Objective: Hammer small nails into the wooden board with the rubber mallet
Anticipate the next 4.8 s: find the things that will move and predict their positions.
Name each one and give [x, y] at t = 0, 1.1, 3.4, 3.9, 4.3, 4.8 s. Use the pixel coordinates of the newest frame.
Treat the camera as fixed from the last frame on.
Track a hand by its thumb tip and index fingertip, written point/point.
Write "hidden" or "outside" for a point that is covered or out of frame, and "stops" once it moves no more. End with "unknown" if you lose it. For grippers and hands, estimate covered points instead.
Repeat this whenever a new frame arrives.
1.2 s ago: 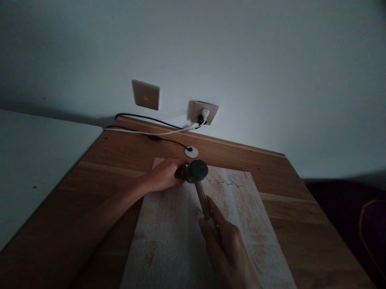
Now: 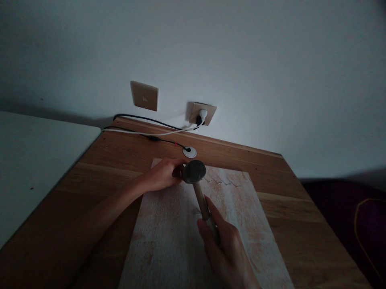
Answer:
left hand: [178, 178]/[192, 169] [178, 178]/[192, 171] [205, 226]/[209, 226] [176, 180]/[182, 180] [174, 175]/[176, 175] [174, 176]/[178, 176]

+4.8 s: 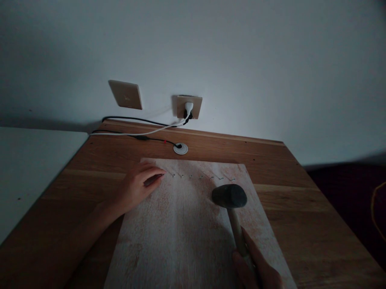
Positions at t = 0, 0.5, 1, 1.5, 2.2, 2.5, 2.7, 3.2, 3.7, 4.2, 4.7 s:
small metal nail: [162, 176] [153, 177] [146, 178] [140, 180] [140, 180] [140, 180] hidden hidden hidden hidden hidden
left hand: [160, 175]/[165, 175] [160, 177]/[167, 169] [157, 179]/[165, 162] stops

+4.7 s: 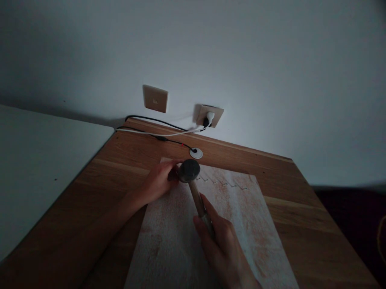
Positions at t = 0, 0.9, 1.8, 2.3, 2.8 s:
black rubber mallet with wooden handle: [196, 195] [195, 195] [202, 196] [223, 215] [248, 237]
small metal nail: hidden hidden [184, 175] [193, 177] [193, 177]
right hand: [196, 215]/[195, 195] [195, 217]/[195, 195] [203, 219]/[205, 196] unknown

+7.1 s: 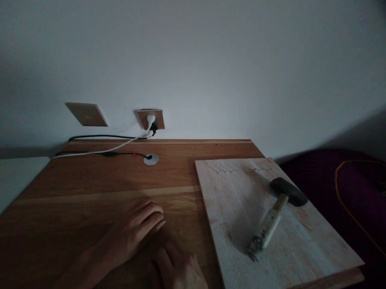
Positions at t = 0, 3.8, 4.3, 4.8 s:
left hand: [161, 219]/[166, 224] [114, 181]/[123, 170] [110, 180]/[118, 169] [127, 174]/[135, 173]

